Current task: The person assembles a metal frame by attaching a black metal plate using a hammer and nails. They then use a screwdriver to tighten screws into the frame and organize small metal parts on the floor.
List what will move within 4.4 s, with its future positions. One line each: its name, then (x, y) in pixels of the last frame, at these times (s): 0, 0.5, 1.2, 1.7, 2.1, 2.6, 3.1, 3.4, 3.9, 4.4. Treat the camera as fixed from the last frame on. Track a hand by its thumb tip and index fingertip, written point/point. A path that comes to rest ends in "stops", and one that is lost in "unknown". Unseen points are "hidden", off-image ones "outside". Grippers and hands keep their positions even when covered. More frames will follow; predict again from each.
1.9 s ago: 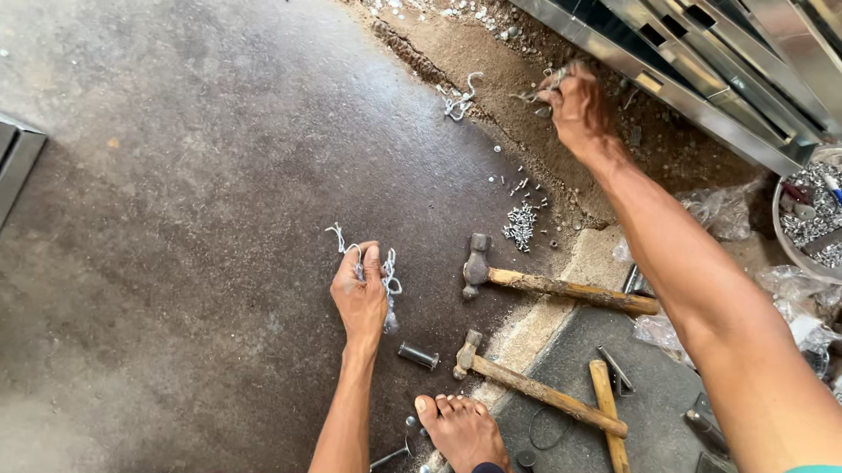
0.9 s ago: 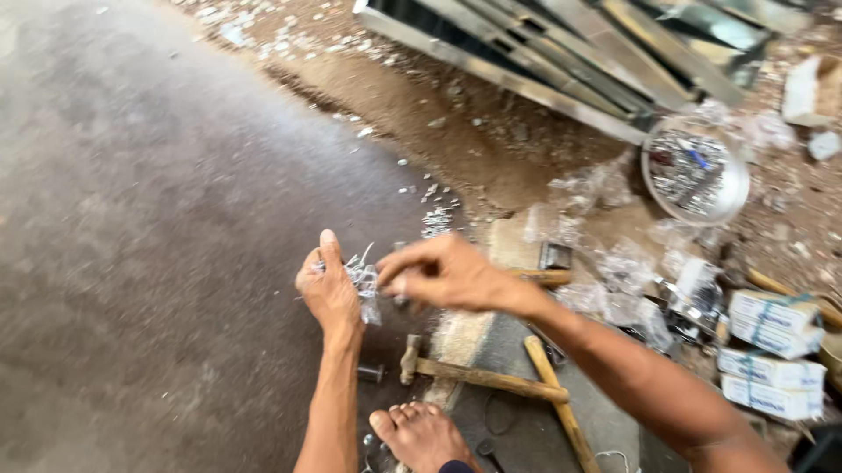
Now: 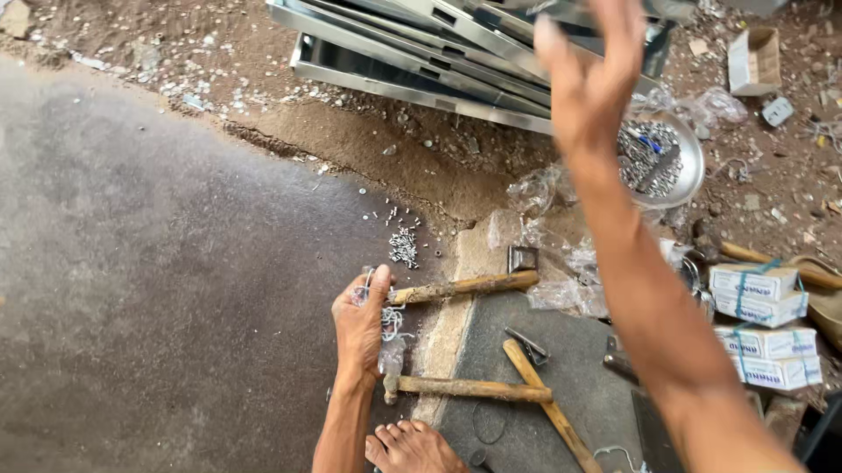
bundle of white string and plastic scraps: (389, 322) (392, 322) (419, 310) (420, 322) (419, 318) (448, 348) (492, 211) (485, 221) (522, 235) (541, 256)
wad of clear plastic bags: (568, 294) (568, 294) (568, 294) (568, 294) (568, 294) (568, 294) (553, 268) (573, 266) (569, 263) (535, 258)
left hand: (384, 269)/(392, 281) (380, 266)/(391, 270) (384, 258)/(411, 302) (417, 280)/(426, 290) (402, 276)/(401, 310) (455, 335)/(441, 331) (492, 211)/(495, 195) (487, 230)/(488, 218) (556, 243)/(540, 229) (520, 238)/(538, 244)
right hand: (542, 41)/outside (471, 123)/(474, 122) (689, 34)/(698, 33) (651, 85)/(666, 78) unknown

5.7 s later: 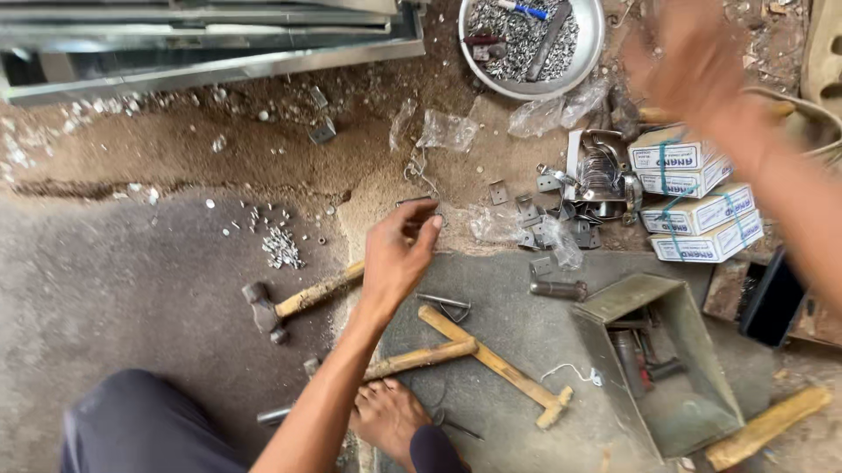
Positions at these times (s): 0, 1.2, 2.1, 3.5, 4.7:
large ball-peen hammer: (335, 284) (335, 284) (335, 284) (345, 284) (333, 322)
clear plastic packets: (513, 227) (521, 125) (474, 248) hidden hidden
left hand: (440, 222)/(433, 201) (377, 150)/(411, 106) (414, 257)/(420, 232) (369, 299)/(351, 270) (258, 268)/(253, 254)
right hand: (604, 92)/(618, 78) (533, 126)/(542, 105) (476, 228)/(487, 231) (364, 245)/(353, 233) (293, 274)/(275, 259)

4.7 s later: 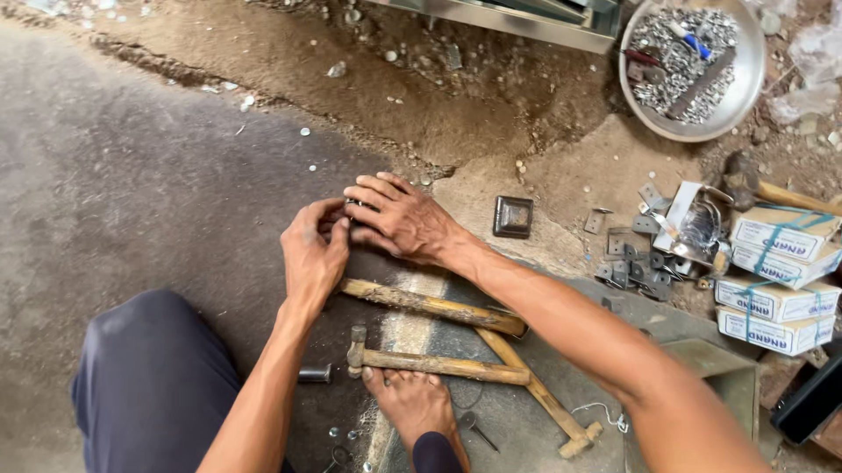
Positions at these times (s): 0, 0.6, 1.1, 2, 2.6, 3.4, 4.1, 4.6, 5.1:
large ball-peen hammer: (424, 304) (424, 304) (424, 304) (402, 345) (525, 367) stops
handful of small silver rivets: (353, 210) (329, 236) (321, 235) (318, 252) (369, 286) (335, 251) (306, 210) (328, 215) (306, 211)
left hand: (338, 215)/(335, 198) (319, 191)/(345, 200) (341, 223)/(331, 231) (323, 228)/(333, 249) (383, 296)/(386, 289) (355, 237)/(357, 249) (326, 207)/(331, 206) (346, 212)/(342, 205) (329, 208)/(327, 201)
right hand: (365, 233)/(353, 210) (350, 233)/(334, 219) (367, 230)/(356, 210) (407, 353)/(409, 323) (505, 342)/(500, 327) (398, 225)/(406, 219) (380, 221)/(370, 195) (370, 223)/(374, 201) (355, 224)/(354, 197)

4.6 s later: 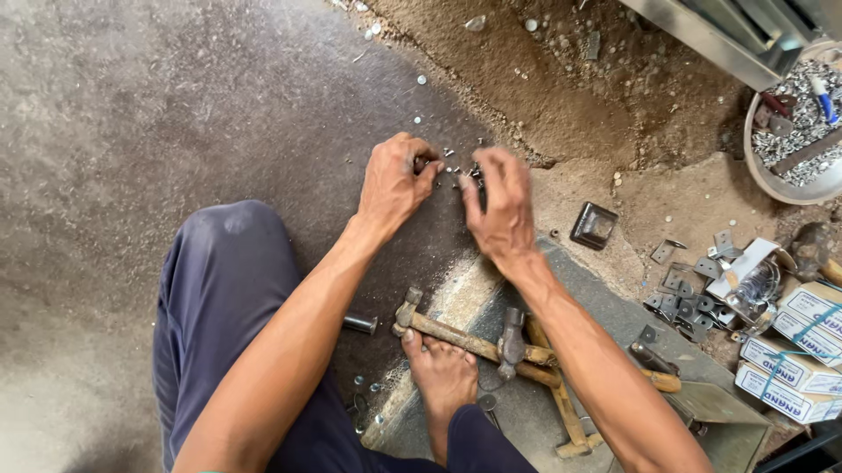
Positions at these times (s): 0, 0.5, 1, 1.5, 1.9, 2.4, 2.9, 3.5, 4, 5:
handful of small silver rivets: (418, 164) (399, 154) (422, 168) (414, 186) (416, 167) (422, 178) (435, 185) (419, 132) (379, 151) (453, 234)
left hand: (437, 165)/(435, 156) (424, 157)/(422, 148) (417, 137)/(429, 155) (424, 157)/(441, 169) (431, 141)/(438, 167) (451, 161)/(450, 188) (449, 156)/(450, 181) (444, 133)/(441, 141) (406, 156)/(401, 151) (450, 201)/(465, 228)
right hand: (459, 184)/(470, 162) (445, 181)/(455, 153) (475, 196)/(459, 181) (443, 204)/(433, 192) (458, 185)/(458, 157) (497, 203)/(481, 188) (480, 203)/(475, 186) (503, 216)/(495, 194) (503, 214)/(504, 207) (504, 219)/(515, 222)

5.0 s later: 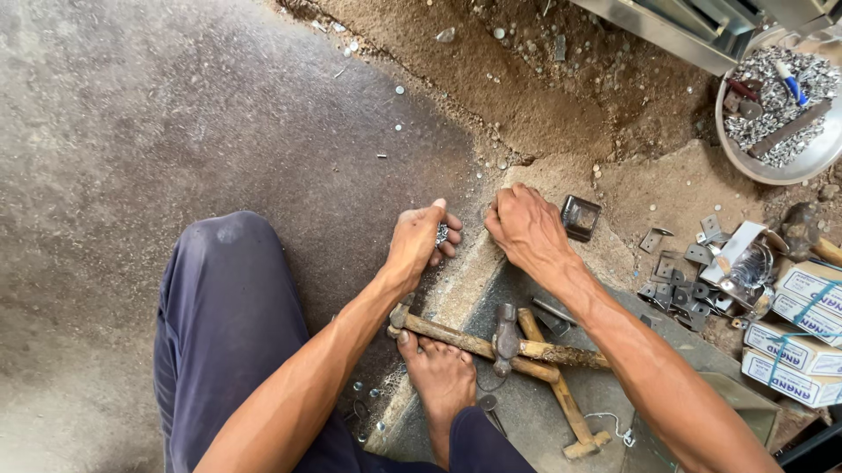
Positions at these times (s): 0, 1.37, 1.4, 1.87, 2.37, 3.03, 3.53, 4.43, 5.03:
left hand: (436, 202)/(452, 227) (656, 296)/(642, 296) (655, 301)/(639, 302) (569, 331)/(560, 332) (675, 419)/(661, 413) (586, 250)/(588, 217) (486, 133)/(490, 93) (444, 141)/(440, 108) (598, 91)/(622, 67)
right hand: (487, 214)/(499, 217) outside/(836, 104) outside/(837, 107) (836, 447)/outside outside unknown

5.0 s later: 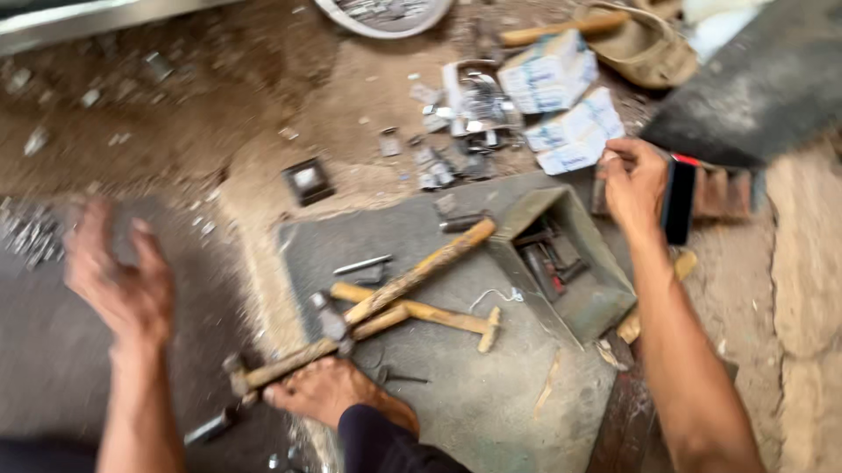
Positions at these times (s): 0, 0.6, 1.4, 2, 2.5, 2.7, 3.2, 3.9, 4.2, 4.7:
small ball-peen hammer: (320, 348) (320, 348) (320, 348) (320, 348) (320, 348) (320, 348) (320, 348) (309, 350) (294, 375) (466, 316)
dark steel punch: (463, 222) (463, 222) (463, 222) (453, 214) (579, 213) hidden hidden hidden hidden hidden
short flanged steel cylinder: (210, 427) (210, 427) (210, 427) (210, 427) (210, 427) (210, 427) (210, 427) (210, 427) (210, 427) (223, 414)
small flat metal wedge: (367, 277) (367, 277) (367, 277) (367, 277) (378, 271) (381, 280) (333, 256) hidden hidden hidden
handful of dark rivets: hidden (617, 174) (254, 231) (29, 229) outside stops
left hand: (143, 220)/(126, 200) (349, 252)/(349, 236) (230, 193)/(253, 185) (36, 243)/(19, 222) (388, 280)/(397, 269) (391, 289)/(412, 281) (381, 247)/(385, 223) outside outside (218, 452)/(184, 434)
right hand: (609, 156)/(606, 147) (608, 185)/(609, 176) (240, 247)/(218, 231) (427, 223)/(429, 205) (609, 212)/(630, 187) (637, 235)/(652, 211) (559, 251)/(562, 241) (260, 417)/(236, 386) outside/(171, 457) (435, 351)/(426, 320)

